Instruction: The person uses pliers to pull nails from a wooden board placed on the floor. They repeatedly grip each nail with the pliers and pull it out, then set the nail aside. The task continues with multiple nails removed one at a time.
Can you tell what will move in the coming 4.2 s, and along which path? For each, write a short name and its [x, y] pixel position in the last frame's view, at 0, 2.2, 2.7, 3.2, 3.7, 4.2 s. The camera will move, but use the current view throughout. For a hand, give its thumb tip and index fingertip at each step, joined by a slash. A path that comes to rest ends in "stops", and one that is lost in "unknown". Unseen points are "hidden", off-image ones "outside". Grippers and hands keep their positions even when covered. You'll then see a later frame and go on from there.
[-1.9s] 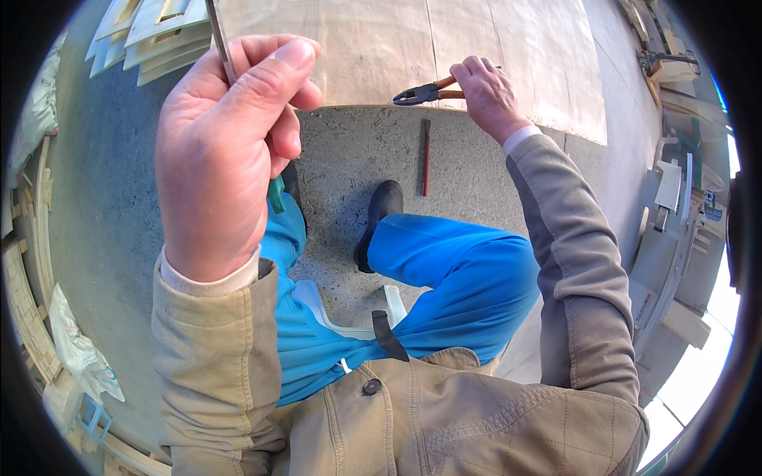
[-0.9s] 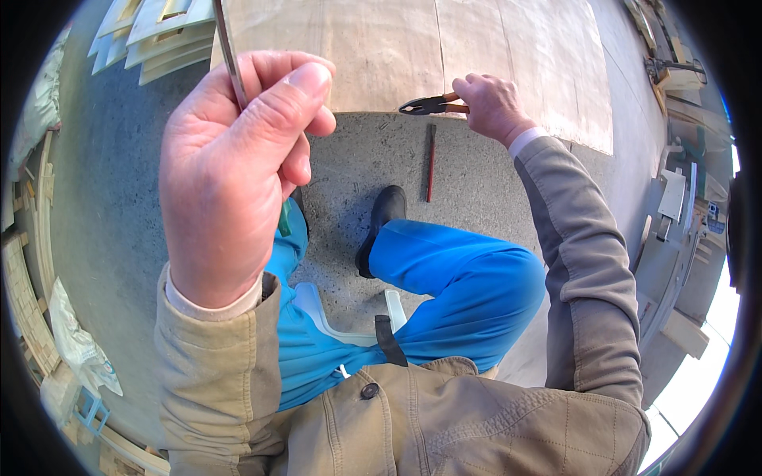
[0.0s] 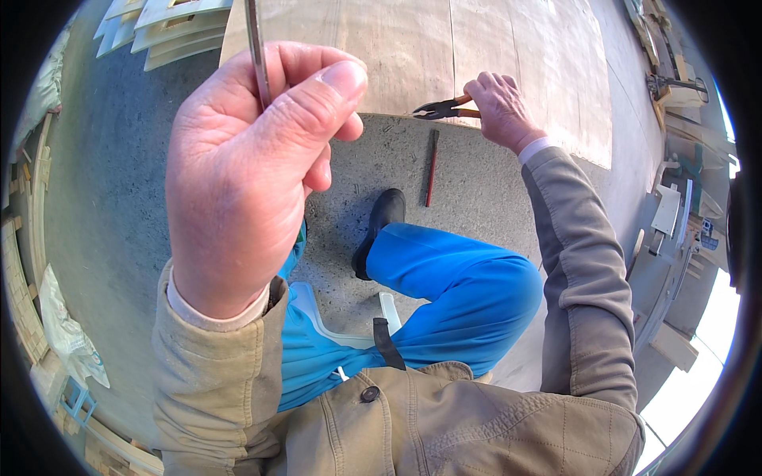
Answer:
orange-handled pliers: [455, 107] [446, 113] [447, 108] [446, 108] [446, 110] [471, 94]
right hand: [478, 104]/[471, 96] [468, 114]/[465, 105] [466, 104]/[463, 99] [459, 105]/[465, 103] [457, 107]/[463, 102] [497, 108]/[482, 90]

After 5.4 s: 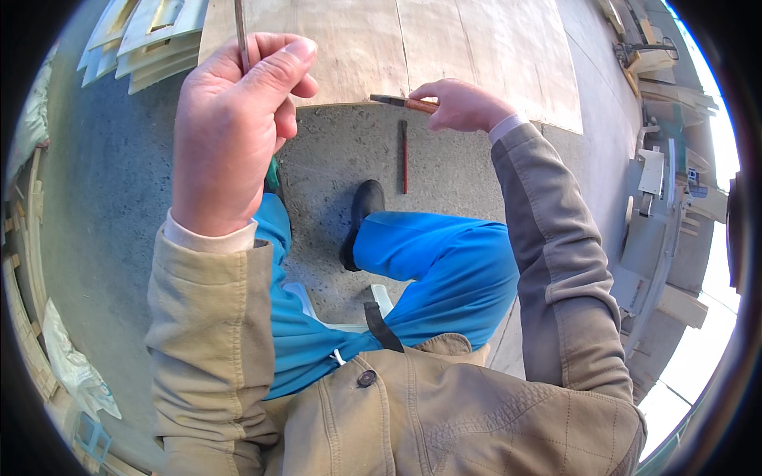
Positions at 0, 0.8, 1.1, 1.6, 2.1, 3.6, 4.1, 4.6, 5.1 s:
orange-handled pliers: [412, 104] [416, 97] [403, 112] [355, 135] [341, 137] [374, 123] [387, 120] [381, 124] [384, 148]
green-handled screwdriver: [246, 69] [246, 70] [246, 72] [248, 67] [283, 62] [249, 75] [246, 84] [250, 79] [255, 76]
left hand: [304, 42]/[312, 51] [305, 44]/[309, 57] [299, 45]/[307, 53] [299, 50]/[304, 57] [332, 50]/[333, 60] [304, 53]/[309, 59] [300, 60]/[306, 68] [303, 58]/[308, 65] [306, 58]/[311, 64]
right hand: [433, 120]/[412, 93] [425, 124]/[417, 91] [400, 146]/[410, 106] [358, 172]/[372, 134] [339, 179]/[360, 139] [375, 162]/[386, 108] [378, 165]/[399, 120] [375, 169]/[399, 126] [373, 185]/[366, 171]

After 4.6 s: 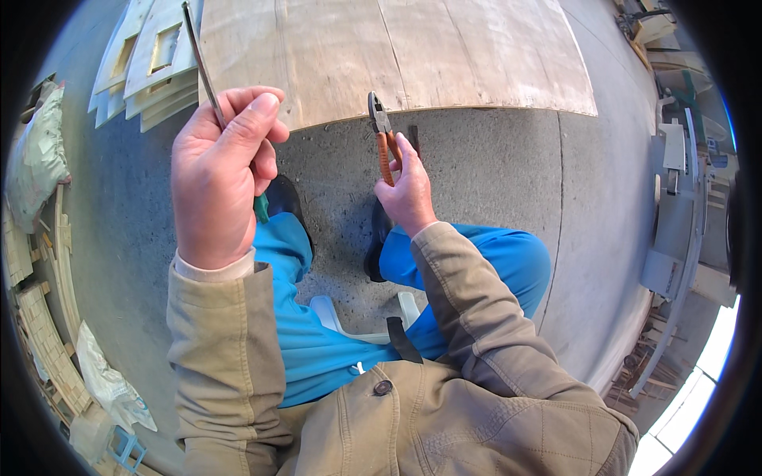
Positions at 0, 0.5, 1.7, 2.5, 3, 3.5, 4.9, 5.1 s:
orange-handled pliers: [383, 134] [388, 158] [387, 150] [386, 143] [388, 148] [386, 144] [387, 153] [381, 165]
green-handled screwdriver: [223, 124] [230, 118] [231, 117] [226, 119] [222, 121] [226, 120] [234, 118] [242, 125]
left hand: [265, 95]/[274, 99] [271, 93]/[281, 95] [277, 88]/[282, 97] [269, 87]/[281, 92] [268, 88]/[275, 98] [268, 89]/[282, 91] [279, 88]/[284, 96] [281, 107]/[283, 115]
right hand: [383, 179]/[401, 134] [380, 196]/[373, 183] [391, 180]/[392, 186] [394, 176]/[396, 177] [394, 181]/[396, 181] [393, 172]/[399, 173] [379, 183]/[384, 178] [370, 194]/[374, 188]

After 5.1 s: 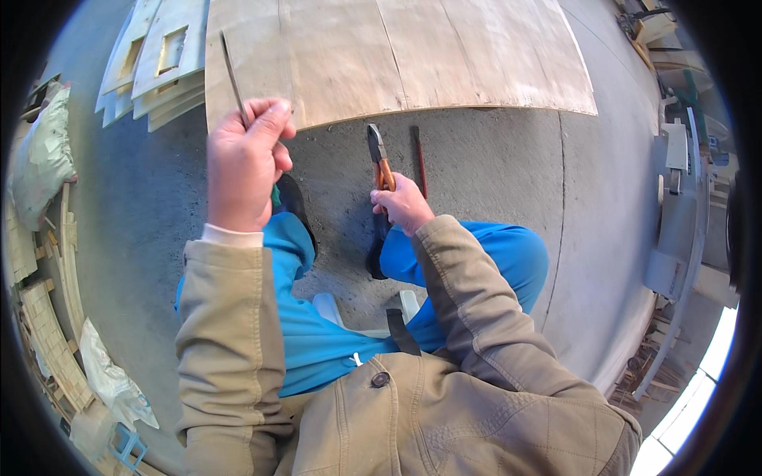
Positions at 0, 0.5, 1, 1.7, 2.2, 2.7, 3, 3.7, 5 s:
orange-handled pliers: [382, 164] [531, 154] [512, 150] [508, 153] [506, 155] [481, 159] [463, 159] [432, 179] [444, 162]
green-handled screwdriver: [248, 124] [338, 146] [340, 142] [339, 142] [338, 144] [328, 146] [317, 158] [234, 182] [266, 105]
left hand: [284, 107]/[286, 115] [349, 128]/[353, 127] [345, 123]/[355, 116] [345, 119]/[352, 114] [343, 119]/[352, 114] [330, 120]/[344, 117] [324, 134]/[335, 135] [256, 144]/[265, 140] [309, 79]/[315, 79]
right hand: [371, 192]/[375, 186] [497, 183]/[500, 165] [489, 186]/[489, 168] [489, 190]/[488, 170] [489, 192]/[488, 177] [475, 194]/[472, 185] [466, 195]/[464, 187] [442, 209]/[439, 191] [434, 197]/[433, 190]

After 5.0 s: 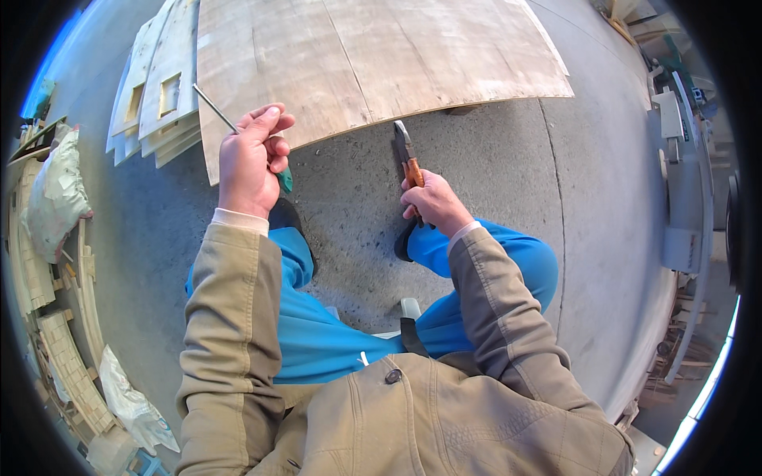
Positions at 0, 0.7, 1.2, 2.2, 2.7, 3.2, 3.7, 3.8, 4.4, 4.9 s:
orange-handled pliers: [411, 164] [405, 125] [396, 121] [392, 115] [392, 116] [392, 115] [388, 119] [388, 119] [392, 118] [395, 124]
green-handled screwdriver: [239, 133] [234, 124] [226, 129] [232, 127] [233, 128] [231, 130] [228, 133] [227, 134] [226, 137] [218, 141]
left hand: [269, 109]/[276, 108] [264, 93]/[278, 91] [254, 99]/[272, 96] [265, 98]/[279, 98] [267, 99]/[281, 97] unknown
right hand: [406, 198]/[405, 191] [432, 129]/[426, 107] [419, 118]/[410, 95] [413, 103]/[410, 95] [413, 105]/[412, 94] [412, 101]/[411, 90] [411, 107]/[409, 92] [412, 107]/[408, 90] [417, 112]/[414, 94] [416, 122]/[417, 105]

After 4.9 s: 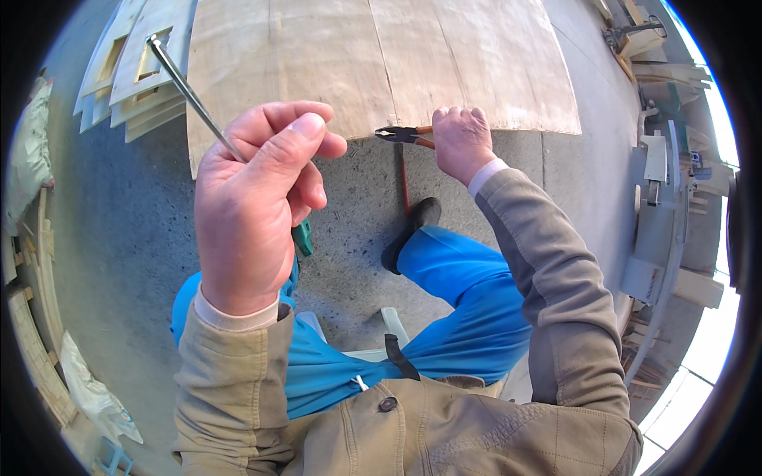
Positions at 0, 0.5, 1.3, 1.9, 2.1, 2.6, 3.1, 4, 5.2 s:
orange-handled pliers: [418, 136] [417, 136] [411, 117] [418, 122] [420, 123] [426, 127] [422, 121] [420, 130] [390, 135]
green-handled screwdriver: [240, 158] [223, 168] [223, 174] [241, 163] [244, 163] [248, 164] [273, 161] hidden [280, 158]
left hand: [306, 114]/[323, 111] [289, 121]/[307, 117] [282, 122]/[307, 117] [304, 118]/[326, 114] [306, 119]/[328, 114] [315, 120]/[331, 116] [335, 127]/[347, 121] unknown
right hand: [442, 139]/[447, 121] [426, 144]/[447, 127] [446, 116]/[442, 114] [445, 128]/[443, 111] [447, 129]/[443, 109] [452, 150]/[452, 129] [405, 170]/[433, 133] [393, 169]/[428, 133] [383, 173]/[413, 138]

